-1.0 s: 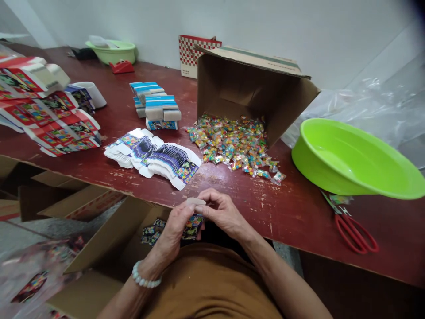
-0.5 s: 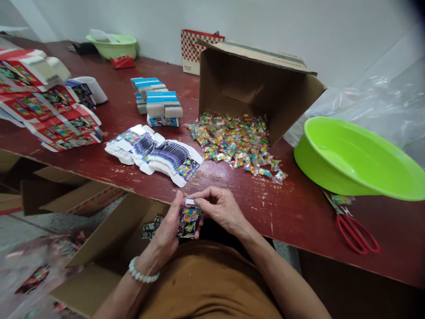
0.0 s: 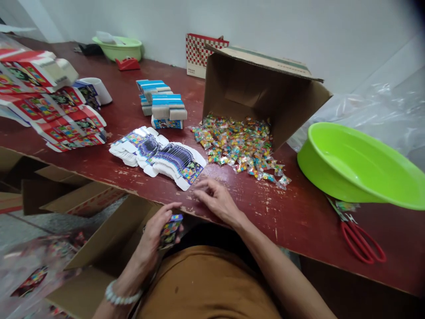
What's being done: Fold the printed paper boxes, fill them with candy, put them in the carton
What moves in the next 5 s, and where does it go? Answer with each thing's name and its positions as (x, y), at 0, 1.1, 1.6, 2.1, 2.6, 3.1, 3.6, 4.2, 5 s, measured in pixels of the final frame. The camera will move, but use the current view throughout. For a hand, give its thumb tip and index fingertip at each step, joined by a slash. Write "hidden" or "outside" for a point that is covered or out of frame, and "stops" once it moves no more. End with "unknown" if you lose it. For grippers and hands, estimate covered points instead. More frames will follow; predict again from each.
purple printed paper box: (191, 173) (194, 179) (198, 183) (204, 210) (200, 201) (206, 211) (203, 218) (202, 215) (197, 245)
left hand: (173, 211)/(181, 206) (180, 189)/(177, 183) (192, 195)/(184, 199) (198, 211)/(213, 210) (213, 202)/(209, 201) (206, 202)/(199, 190) (201, 193)/(205, 195) (194, 192)/(211, 207) (194, 241)/(192, 235)
right hand: (195, 192)/(195, 190) (210, 166)/(211, 168) (211, 168)/(212, 164) unknown

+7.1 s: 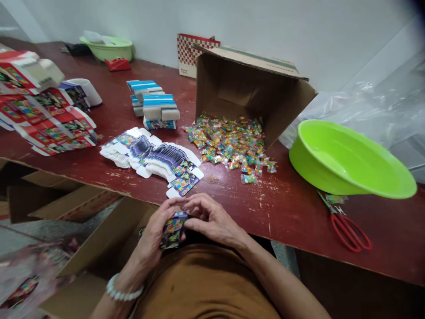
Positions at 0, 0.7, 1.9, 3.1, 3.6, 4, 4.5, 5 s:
purple printed paper box: (185, 183) (186, 193) (196, 216) (204, 202) (200, 220) (196, 223) (198, 217) (198, 228)
left hand: (175, 209)/(181, 203) (176, 204)/(171, 207) (207, 232)/(215, 216) (209, 206)/(199, 193) (199, 205)/(197, 202) (195, 198)/(203, 201) (193, 195)/(208, 211) (200, 203)/(202, 195)
right hand: (188, 219)/(187, 207) (196, 179)/(199, 177) (197, 213)/(197, 204) (210, 193)/(203, 193) (205, 199)/(208, 199) (202, 200)/(199, 201) (199, 195)/(201, 197) (206, 203)/(202, 208)

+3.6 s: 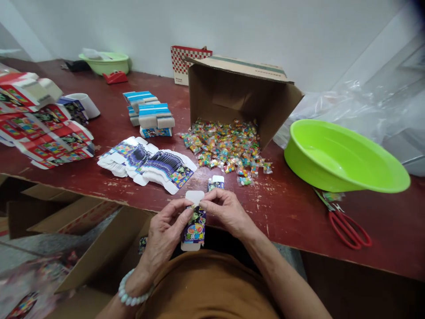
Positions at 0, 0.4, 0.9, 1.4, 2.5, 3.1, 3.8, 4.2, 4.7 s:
purple printed paper box: (195, 224) (191, 228) (192, 221) (193, 233) (192, 221) (197, 228) (193, 231) (190, 233) (190, 237)
left hand: (194, 209)/(193, 206) (190, 202)/(199, 206) (188, 200)/(205, 215) (195, 207)/(199, 200) (198, 226)/(200, 217) (200, 210)/(200, 204) (192, 204)/(203, 200) (188, 200)/(205, 203) (186, 201)/(201, 197)
right hand: (200, 203)/(203, 203) (197, 205)/(195, 206) (194, 199)/(196, 201) (201, 207)/(197, 213) (200, 216)/(194, 218) (203, 217)/(198, 208) (195, 213)/(195, 211) (195, 217)/(195, 207) (193, 219)/(194, 219)

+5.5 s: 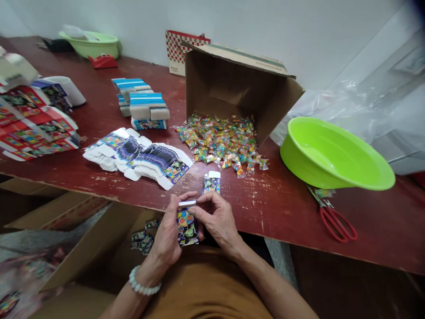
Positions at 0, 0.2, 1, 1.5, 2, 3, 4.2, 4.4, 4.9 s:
left hand: (180, 194)/(195, 192) (174, 194)/(192, 193) (190, 200)/(200, 193) (184, 193)/(205, 198) (192, 203)/(204, 196) (192, 199)/(202, 195) (176, 204)/(187, 192) (178, 209)/(188, 194) (174, 199)/(189, 191)
right hand: (189, 210)/(199, 205) (190, 209)/(195, 207) (197, 206)/(199, 205) (193, 210)/(191, 212) (195, 208)/(194, 215) (193, 218)/(193, 206) (178, 230)/(182, 204) (184, 222)/(183, 207) (175, 244)/(177, 206)

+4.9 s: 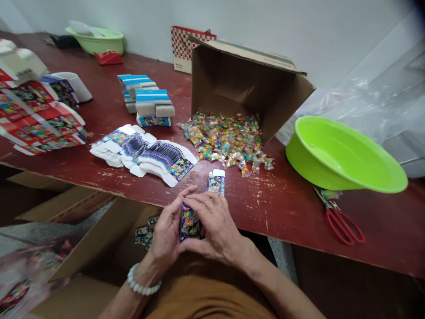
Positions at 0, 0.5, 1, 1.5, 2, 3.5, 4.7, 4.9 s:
purple printed paper box: (216, 184) (216, 184) (209, 210) (199, 211) (205, 221) (205, 226) (207, 225) (209, 229)
left hand: (180, 196)/(194, 189) (183, 196)/(189, 192) (166, 220)/(170, 224) (203, 223)/(205, 212) (209, 243)/(207, 232) (204, 210)/(192, 201) (200, 203)/(208, 207) (207, 207)/(208, 202)
right hand: (180, 240)/(183, 203) (175, 252)/(177, 206) (210, 222)/(198, 217) (193, 248)/(199, 223) (213, 222)/(206, 219) (207, 205)/(208, 207) (208, 206)/(205, 212) (211, 208)/(208, 211)

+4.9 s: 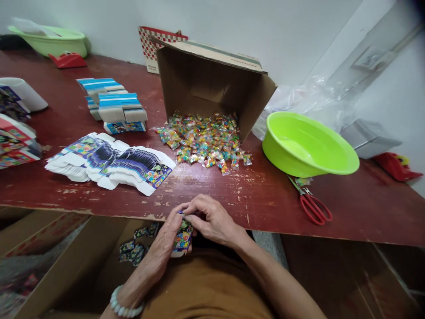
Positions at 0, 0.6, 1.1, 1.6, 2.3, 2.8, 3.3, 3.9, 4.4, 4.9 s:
purple printed paper box: (183, 237) (146, 276) (170, 235) (171, 239) (168, 239) (164, 241) (132, 248) hidden hidden hidden
purple printed paper box: (157, 175) (157, 175) (157, 175) (157, 175) (157, 175) (157, 175) (157, 175) (153, 178) (165, 188) (170, 199)
wrapped candy: (224, 169) (213, 179) (175, 217) hidden hidden hidden hidden hidden hidden hidden
left hand: (184, 213)/(188, 207) (145, 273)/(151, 259) (175, 237)/(179, 222) (172, 215)/(180, 217) (160, 206)/(184, 205) (166, 214)/(175, 206) (129, 223)/(139, 217) (141, 192)/(135, 181) (156, 206)/(147, 190) (156, 209)/(156, 198)
right hand: (188, 214)/(186, 216) (213, 181)/(214, 182) (181, 209)/(182, 205) (175, 221)/(174, 208) (171, 219)/(172, 222) (161, 252)/(163, 226) (140, 257)/(134, 208) (155, 178)/(170, 166) (184, 175)/(188, 175) (188, 179)/(190, 182)

